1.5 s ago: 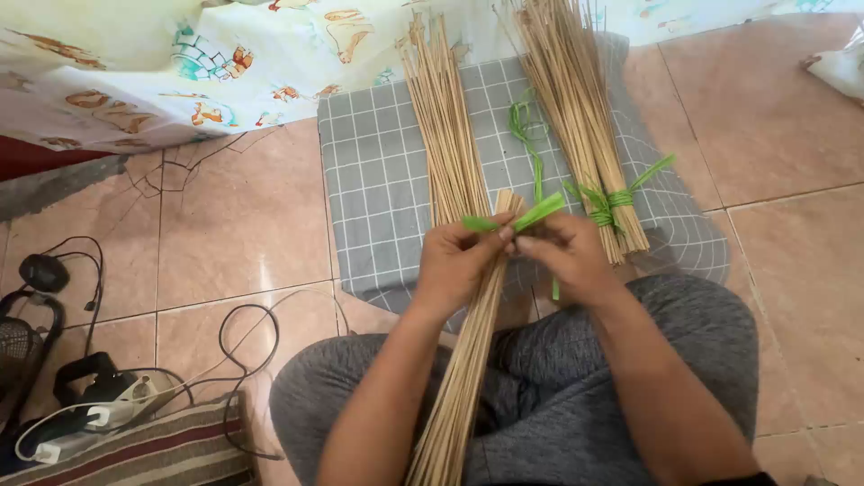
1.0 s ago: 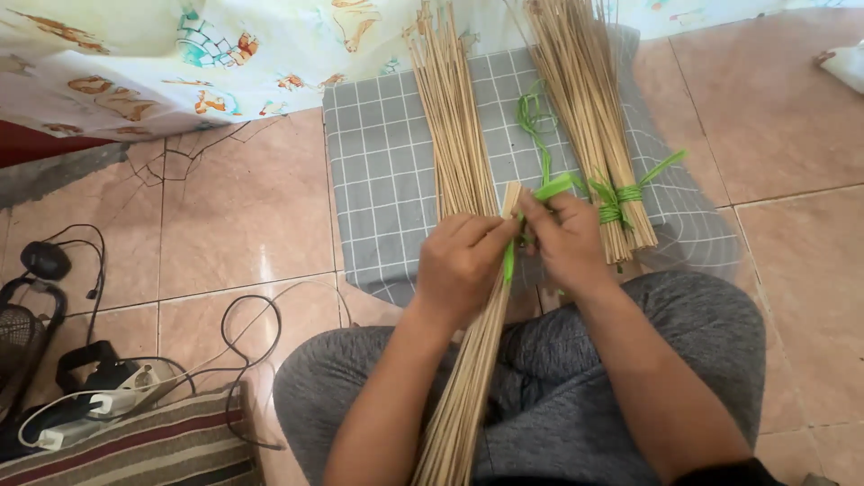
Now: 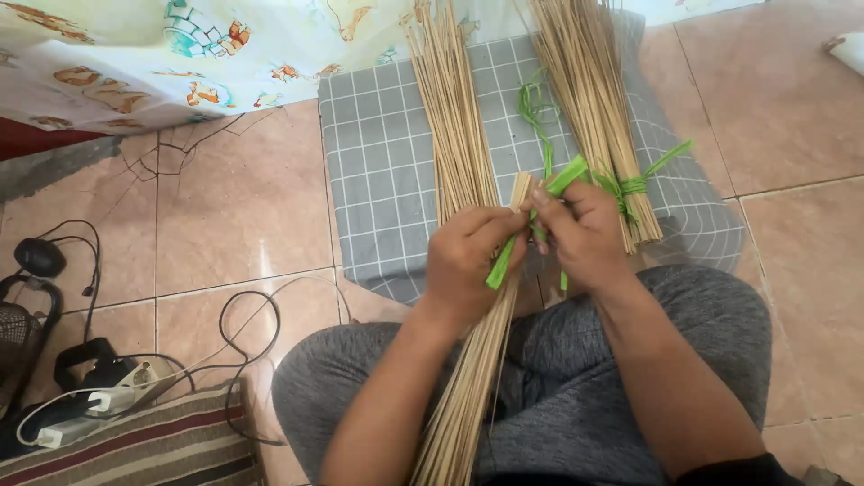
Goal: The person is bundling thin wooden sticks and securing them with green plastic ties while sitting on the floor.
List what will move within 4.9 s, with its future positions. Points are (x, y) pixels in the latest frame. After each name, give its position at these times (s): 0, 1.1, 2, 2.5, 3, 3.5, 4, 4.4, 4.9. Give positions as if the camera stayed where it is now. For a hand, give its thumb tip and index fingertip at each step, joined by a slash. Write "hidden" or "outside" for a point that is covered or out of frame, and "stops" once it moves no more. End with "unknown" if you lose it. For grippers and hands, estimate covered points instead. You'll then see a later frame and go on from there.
bundle of thin wooden sticks: (482, 344) (472, 347) (460, 336) (459, 344) (662, 235) (679, 128) (583, 113) (567, 98) (580, 114)
bundle of thin wooden sticks: (455, 127) (455, 127) (455, 127) (455, 127) (455, 127) (455, 127) (455, 127) (455, 127) (445, 146)
green plastic tie: (529, 219) (518, 230) (503, 216) (500, 212) (604, 259) (715, 308) (599, 219) (584, 223) (623, 210)
left hand: (523, 231)/(525, 223) (506, 239)/(516, 245) (468, 194)/(468, 203) (466, 202)/(472, 210) (317, 183)/(329, 165) (411, 206)/(410, 188) (433, 204)/(425, 193) (434, 216)/(419, 201) (441, 230)/(433, 227)
right hand: (537, 190)/(525, 211) (524, 237)/(518, 216) (556, 231)/(562, 263) (486, 270)/(479, 263) (863, 216)/outside (692, 234)/(743, 166) (605, 186)/(627, 141) (588, 186)/(617, 164) (477, 253)/(509, 207)

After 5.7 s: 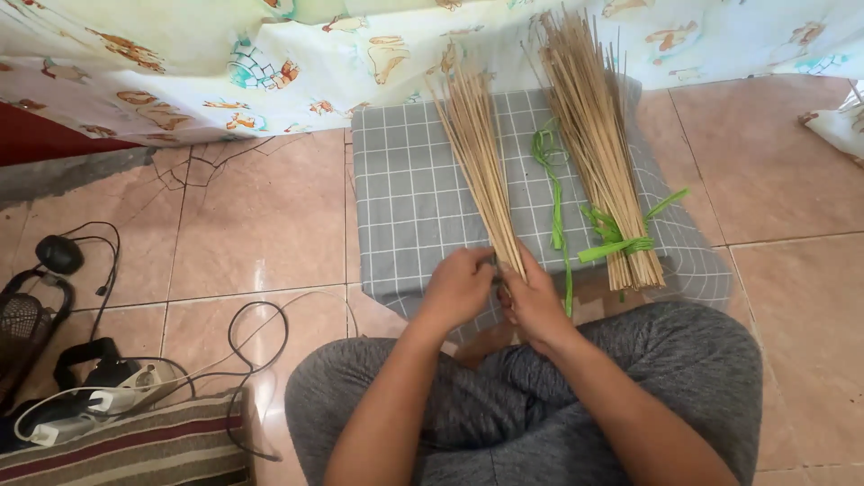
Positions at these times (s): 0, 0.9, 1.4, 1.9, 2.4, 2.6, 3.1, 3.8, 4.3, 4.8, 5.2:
bundle of thin wooden sticks: (487, 189) (431, 187) (427, 192) (421, 159) (443, 159) (433, 157) (445, 150) (544, 137) (541, 138) (542, 133) (536, 138)
left hand: (487, 268)/(496, 257) (467, 215)/(472, 226) (470, 224)/(476, 233) (461, 225)/(459, 206) (501, 227)/(505, 223) (493, 209)/(497, 212) (506, 203)/(509, 206) (512, 233)/(503, 247) (512, 230)/(511, 232) (508, 227)/(507, 225) (506, 229)/(504, 236)
right hand: (505, 263)/(505, 235) (509, 277)/(523, 261) (534, 257)/(538, 256) (764, 267)/(753, 244) (573, 309)/(598, 217) (496, 279)/(496, 251) (510, 238)/(514, 223) (469, 215)/(481, 192) (470, 210)/(476, 183) (468, 210)/(473, 188) (462, 210)/(473, 178)

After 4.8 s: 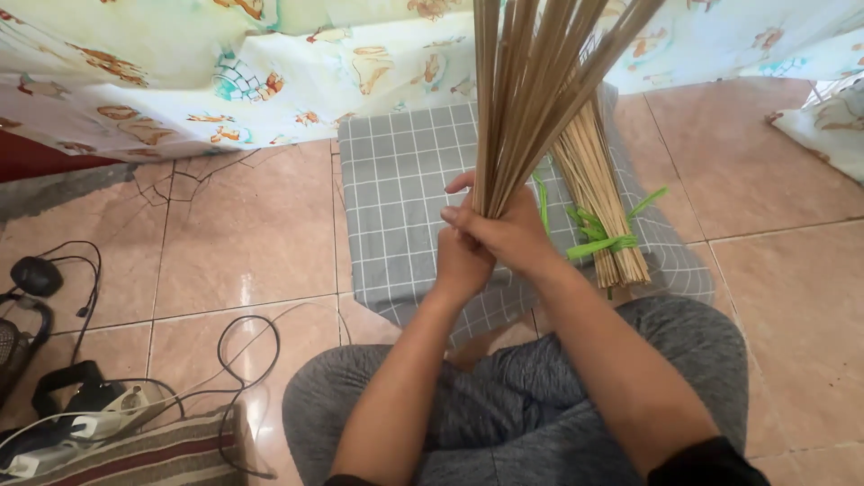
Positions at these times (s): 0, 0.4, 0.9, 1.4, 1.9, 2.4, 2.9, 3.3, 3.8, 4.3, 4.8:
bundle of thin wooden sticks: (517, 135) (511, 139) (562, 131) (434, 166) (414, 180) (381, 184) (303, 189) (308, 190) (349, 171) (400, 169) (366, 187)
green plastic tie: (543, 196) (543, 196) (543, 196) (543, 196) (543, 196) (546, 206) (515, 259) (511, 265) (518, 253) (535, 249) (525, 235)
left hand: (492, 228)/(491, 226) (490, 230)/(488, 237) (504, 240)/(498, 251) (487, 223)/(497, 244) (476, 227)/(498, 221) (439, 213)/(461, 238) (386, 207)/(411, 237) (391, 208)/(417, 236) (441, 217)/(464, 254) (517, 239)/(529, 234) (549, 288)/(505, 218)
right hand: (452, 213)/(456, 192) (447, 213)/(456, 182) (470, 186)/(477, 178) (580, 236)/(564, 224) (551, 267)/(548, 270) (552, 262)/(548, 261) (510, 297)/(504, 274) (490, 296)/(494, 294) (483, 300)/(481, 279) (494, 309)/(496, 308) (506, 292)/(516, 282)

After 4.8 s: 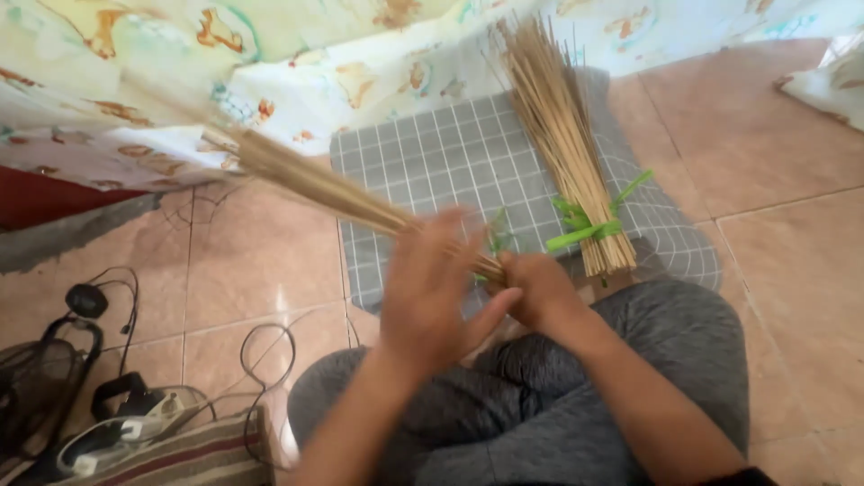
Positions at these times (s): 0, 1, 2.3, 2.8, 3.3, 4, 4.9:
bundle of thin wooden sticks: (351, 203) (321, 366) (221, 294) (240, 309) (290, 339) (343, 383) (301, 370)
green plastic tie: (497, 240) (566, 260) (329, 196) (239, 206) (368, 248) (452, 282) (492, 371)
left hand: (513, 292)/(459, 229) (478, 326)/(443, 340) (233, 162)/(273, 173) (270, 187)/(289, 213) (380, 243)/(398, 254) (477, 310)/(479, 270) (492, 389)/(467, 375)
right hand: (492, 295)/(504, 284) (577, 270)/(583, 213) (665, 338)/(667, 325) outside (749, 269)/(768, 258) (483, 293)/(476, 320) (510, 293)/(495, 290)

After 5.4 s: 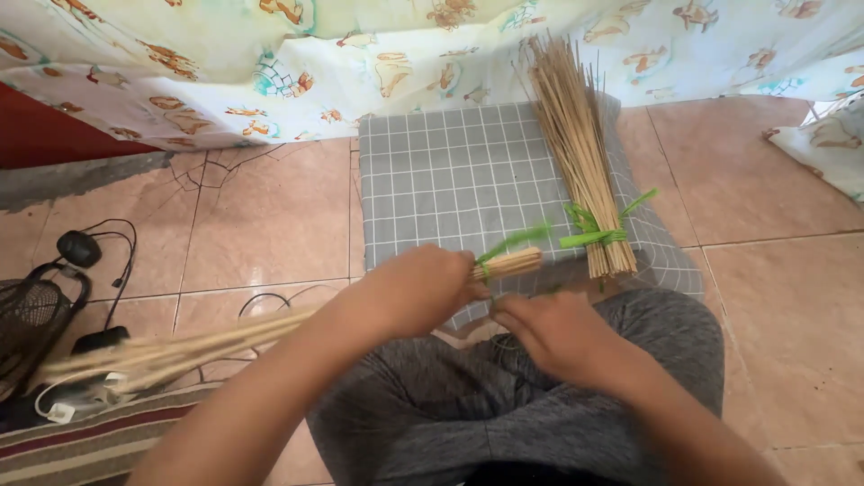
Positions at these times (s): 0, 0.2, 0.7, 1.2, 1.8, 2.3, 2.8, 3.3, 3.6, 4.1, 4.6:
bundle of thin wooden sticks: (304, 321) (270, 302) (324, 336) (289, 326) (303, 320) (335, 325) (298, 324) (279, 317) (326, 329) (295, 324) (311, 326)
green plastic tie: (483, 267) (478, 258) (511, 296) (501, 293) (495, 273) (511, 293) (523, 322) (473, 255) (532, 339) (499, 307) (493, 274)
left hand: (482, 292)/(458, 290) (453, 267)/(444, 268) (472, 297)/(469, 297) (476, 284)/(465, 288) (467, 276)/(462, 281) (473, 292)/(467, 290) (485, 308)/(474, 311) (445, 262)/(441, 267) (486, 319)/(485, 321) (469, 298)/(462, 302) (468, 273)/(460, 278)
right hand: (507, 322)/(498, 315) (520, 366)/(530, 356) (526, 292)/(501, 283) (596, 357)/(563, 323) (524, 387)/(512, 365) (529, 333)/(515, 317) (554, 257)/(549, 252) (518, 395)/(496, 362) (539, 244)/(535, 242) (572, 372)/(558, 344) (517, 375)/(506, 355)

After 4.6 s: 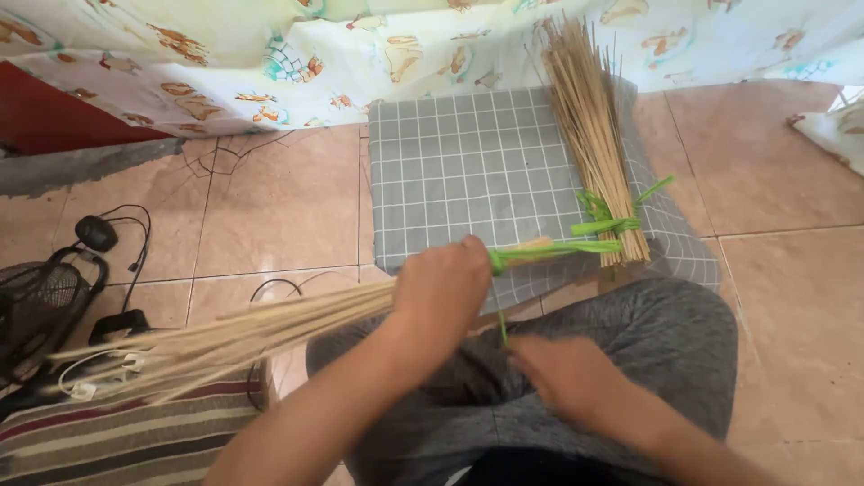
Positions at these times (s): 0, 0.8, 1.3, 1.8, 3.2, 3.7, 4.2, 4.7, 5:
bundle of thin wooden sticks: (313, 315) (321, 341) (333, 347) (488, 357) (483, 322) stops
green plastic tie: (495, 261) (483, 263) (496, 282) (521, 260) (516, 215) (516, 218) (509, 221) (508, 228) (515, 227)
left hand: (470, 260)/(462, 265) (461, 283)/(448, 272) (484, 301)/(470, 276) (524, 279)/(516, 279) (514, 220)/(513, 213) (516, 224)/(512, 216) (513, 217)/(506, 207) (512, 216)/(510, 216) (505, 220)/(514, 210)
right hand: (520, 362)/(509, 342) (501, 326)/(486, 324) (543, 301)/(535, 313) (538, 249)/(529, 264) (520, 218)/(529, 202) (516, 228)/(516, 210) (511, 227)/(517, 205) (514, 216)/(513, 209) (524, 207)/(520, 211)

